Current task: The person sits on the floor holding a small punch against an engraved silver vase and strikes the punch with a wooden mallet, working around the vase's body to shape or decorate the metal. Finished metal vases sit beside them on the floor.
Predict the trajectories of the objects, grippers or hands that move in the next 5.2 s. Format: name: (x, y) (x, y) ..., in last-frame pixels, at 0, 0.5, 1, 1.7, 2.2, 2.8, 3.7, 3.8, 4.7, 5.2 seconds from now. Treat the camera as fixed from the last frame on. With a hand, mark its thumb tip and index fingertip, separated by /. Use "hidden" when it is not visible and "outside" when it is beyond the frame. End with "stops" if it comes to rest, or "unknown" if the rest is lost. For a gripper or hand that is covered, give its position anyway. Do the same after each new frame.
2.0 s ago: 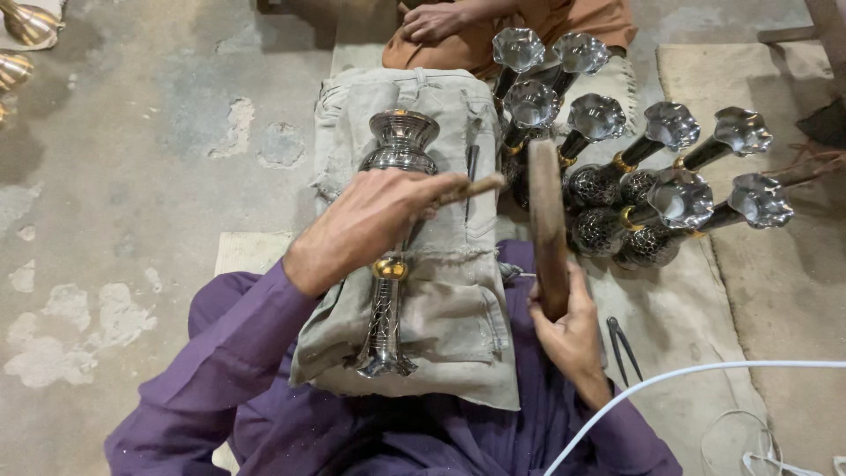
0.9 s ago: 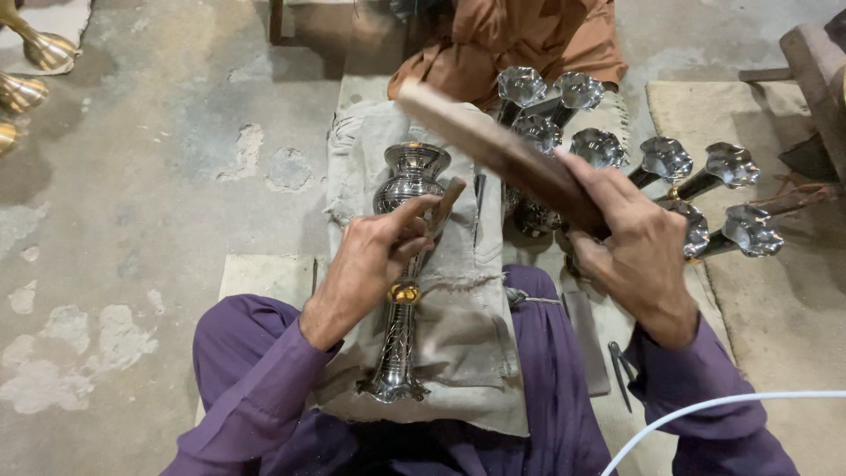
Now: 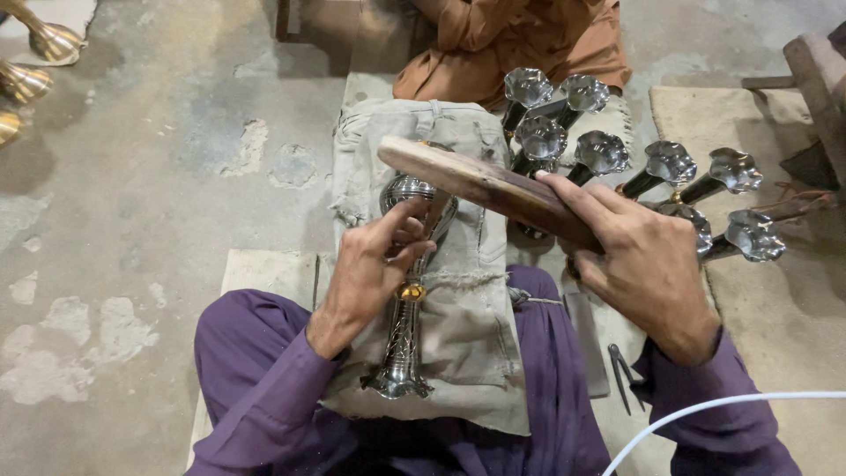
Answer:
flat wooden mallet stick: (500, 193) (599, 270) (622, 134) (536, 142) (549, 145) (621, 162) (538, 234) (530, 238) (569, 86) (549, 89)
small metal punch: (435, 212) (392, 154) (456, 155) (456, 154) (478, 156) (496, 179) (480, 151) (483, 152) (467, 146) (452, 159)
left hand: (428, 249)/(425, 203) (407, 193)/(393, 143) (449, 190)/(451, 144) (450, 188)/(449, 139) (458, 190)/(475, 139) (460, 202)/(495, 167) (456, 189)/(478, 140) (460, 190)/(478, 145) (448, 188)/(458, 139) (449, 196)/(445, 147)
right hand: (577, 241)/(552, 165) (473, 346)/(490, 332) (586, 249)/(636, 185) (604, 218)/(593, 140) (603, 231)/(595, 148) (582, 254)/(626, 195) (554, 289)/(563, 235) (563, 286)/(563, 235) (625, 175)/(630, 74) (622, 179)/(620, 79)

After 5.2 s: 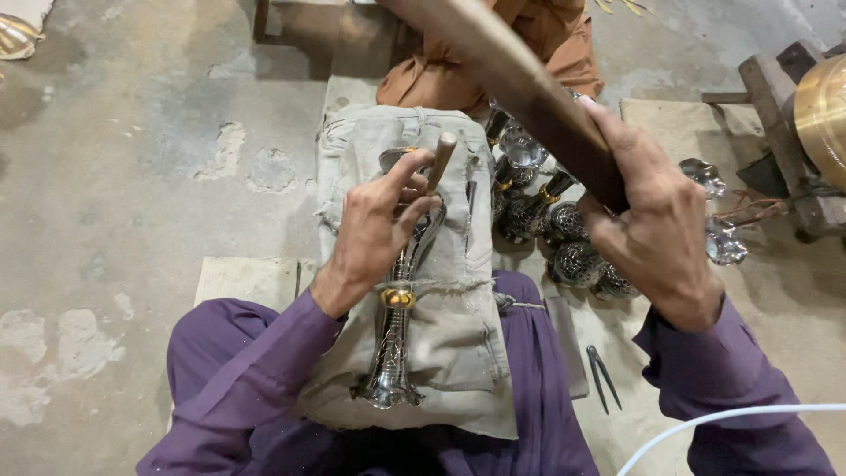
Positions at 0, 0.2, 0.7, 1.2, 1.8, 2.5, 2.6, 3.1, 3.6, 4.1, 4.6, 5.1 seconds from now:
flat wooden mallet stick: (535, 99) (509, 137) (538, 127) (588, 168) (539, 233) (591, 203) (564, 201) (559, 176) (543, 134) (489, 124) (547, 86) (493, 144)
small metal punch: (439, 165) (439, 172) (456, 172) (481, 189) (485, 223) (463, 159) (471, 166) (477, 177) (465, 164) (431, 170) (429, 171) (431, 177)
left hand: (435, 202)/(431, 153) (438, 202)/(431, 157) (438, 204)/(450, 159) (448, 214)/(485, 173) (448, 224)/(488, 207) (437, 197)/(460, 151) (440, 202)/(468, 160) (444, 204)/(478, 169) (442, 202)/(460, 154) (432, 203)/(423, 156) (430, 206)/(420, 160) (428, 208)/(423, 165)
right hand: (604, 187)/(604, 92) (592, 191)/(582, 117) (597, 209)/(606, 130) (576, 245)/(609, 190) (523, 289)/(548, 260) (554, 275)/(593, 230) (551, 273)/(586, 226) (603, 250)/(614, 193) (608, 212)/(606, 136) (600, 175)/(566, 111) (603, 159)/(606, 84) (610, 197)/(562, 129)

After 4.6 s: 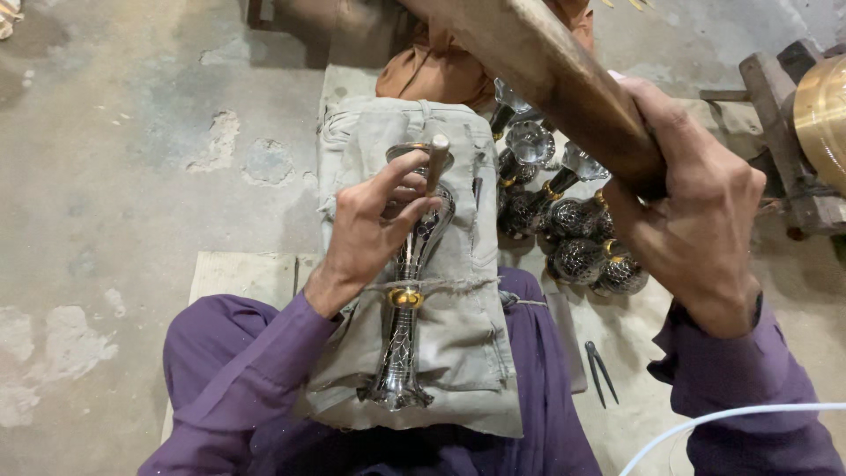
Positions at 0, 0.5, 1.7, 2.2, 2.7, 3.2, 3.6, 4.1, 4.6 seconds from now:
flat wooden mallet stick: (562, 82) (500, 140) (537, 204) (569, 208) (592, 190) (636, 151) (548, 163) (525, 142) (484, 146)
small metal punch: (435, 167) (437, 172) (487, 211) (472, 170) (487, 183) (488, 185) (482, 186) (459, 170) (432, 186)
left hand: (435, 202)/(426, 155) (433, 204)/(429, 160) (445, 217)/(485, 195) (444, 199)/(475, 157) (449, 208)/(490, 172) (448, 208)/(489, 172) (448, 210)/(484, 170) (437, 208)/(449, 158) (433, 209)/(421, 164)
right hand: (616, 157)/(624, 81) (617, 195)/(573, 125) (554, 273)/(568, 242) (544, 277)/(570, 239) (570, 264)/(599, 220) (590, 230)/(627, 183) (596, 236)/(605, 176) (614, 199)/(596, 136) (601, 173)/(540, 119)

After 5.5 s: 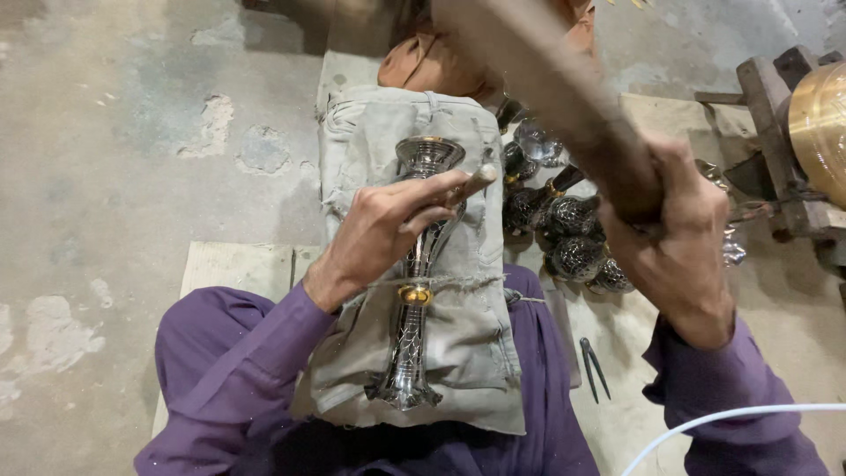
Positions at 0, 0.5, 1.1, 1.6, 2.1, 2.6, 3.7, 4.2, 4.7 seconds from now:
flat wooden mallet stick: (568, 99) (550, 179) (671, 296) (592, 184) (604, 161) (547, 168) (545, 177) (583, 140) (575, 105)
small metal punch: (471, 188) (482, 194) (496, 235) (455, 154) (487, 184) (491, 186) (483, 191) (476, 182) (473, 177)
left hand: (448, 215)/(463, 169) (450, 221)/(481, 181) (461, 224)/(503, 220) (440, 200)/(455, 143) (448, 208)/(491, 166) (449, 206)/(495, 168) (449, 208)/(490, 170) (447, 213)/(474, 162) (451, 211)/(469, 160)
right hand: (614, 184)/(632, 141) (602, 224)/(612, 194) (572, 267)/(600, 261) (566, 282)/(617, 236) (575, 256)/(610, 226) (578, 256)/(590, 214) (607, 257)/(610, 193) (620, 233)/(634, 160) (625, 206)/(630, 122)

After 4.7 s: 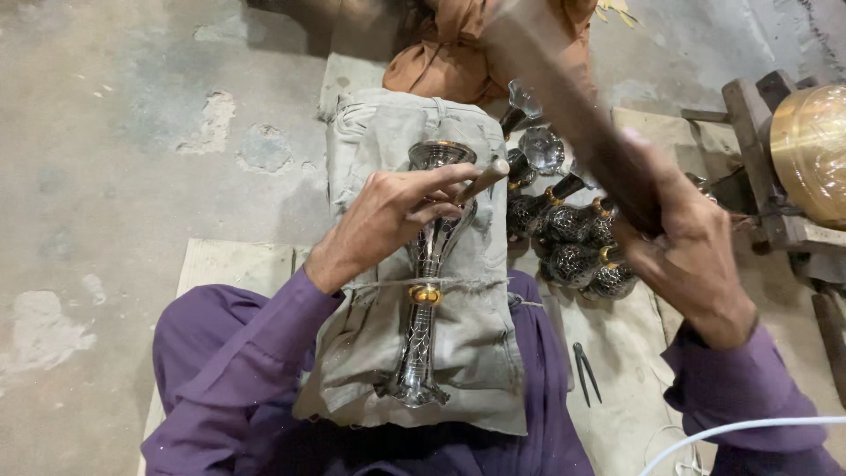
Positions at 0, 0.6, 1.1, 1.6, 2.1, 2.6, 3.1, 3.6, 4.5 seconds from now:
flat wooden mallet stick: (582, 116) (513, 151) (526, 166) (509, 154) (551, 167) (601, 256) (586, 199) (558, 206) (648, 166)
small metal punch: (481, 182) (431, 188) (421, 204) (453, 192) (483, 195) (504, 240) (473, 181) (489, 196) (484, 195)
left hand: (457, 215)/(478, 166) (438, 212)/(428, 165) (432, 215)/(414, 184) (448, 215)/(451, 170) (453, 227)/(478, 178) (464, 230)/(509, 224) (450, 213)/(470, 163) (454, 218)/(495, 175) (452, 224)/(479, 178)
right hand: (626, 215)/(635, 134) (601, 159)/(558, 116) (586, 147)/(512, 123) (601, 181)/(584, 133) (612, 229)/(616, 179) (582, 282)/(607, 265) (579, 276)/(611, 225) (598, 270)/(608, 215) (632, 215)/(682, 157)

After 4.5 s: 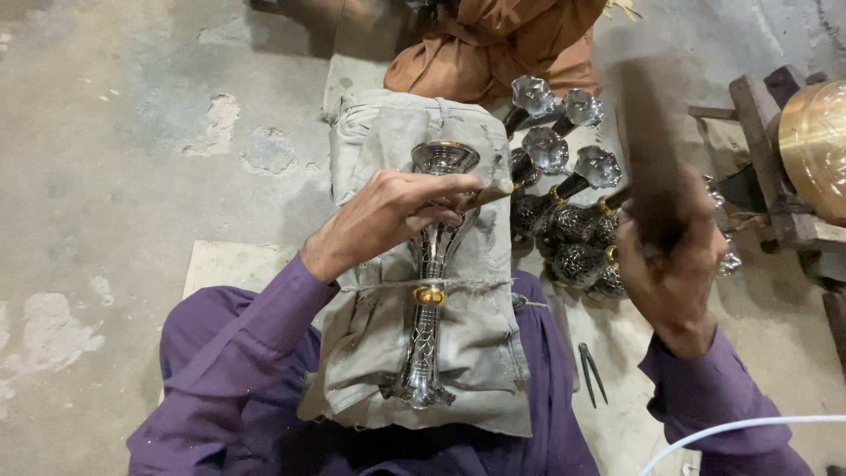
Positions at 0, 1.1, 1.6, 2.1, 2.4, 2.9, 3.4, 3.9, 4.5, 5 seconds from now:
flat wooden mallet stick: (652, 165) (472, 101) (462, 187) (443, 189) (429, 192) (487, 143) (578, 134) (621, 220) (552, 245) (526, 200)
small metal punch: (486, 196) (419, 193) hidden hidden hidden (431, 204) (462, 198) (491, 222) (486, 239) (430, 192)
left hand: (454, 225)/(482, 178) (431, 217)/(416, 179) (430, 231)/(414, 204) (424, 229)/(409, 204) (426, 228)/(412, 208) (440, 224)/(431, 185) (445, 228)/(456, 186) (453, 238)/(490, 208) (433, 229)/(483, 219) (426, 222)/(429, 171)
right hand: (635, 215)/(686, 156) (577, 137)/(568, 59) (522, 163)/(470, 133) (560, 167)/(497, 122) (547, 182)/(491, 125) (591, 187)/(574, 125) (596, 220)/(605, 180) (589, 250)/(598, 228) (570, 271)/(585, 250) (590, 251)/(576, 193)

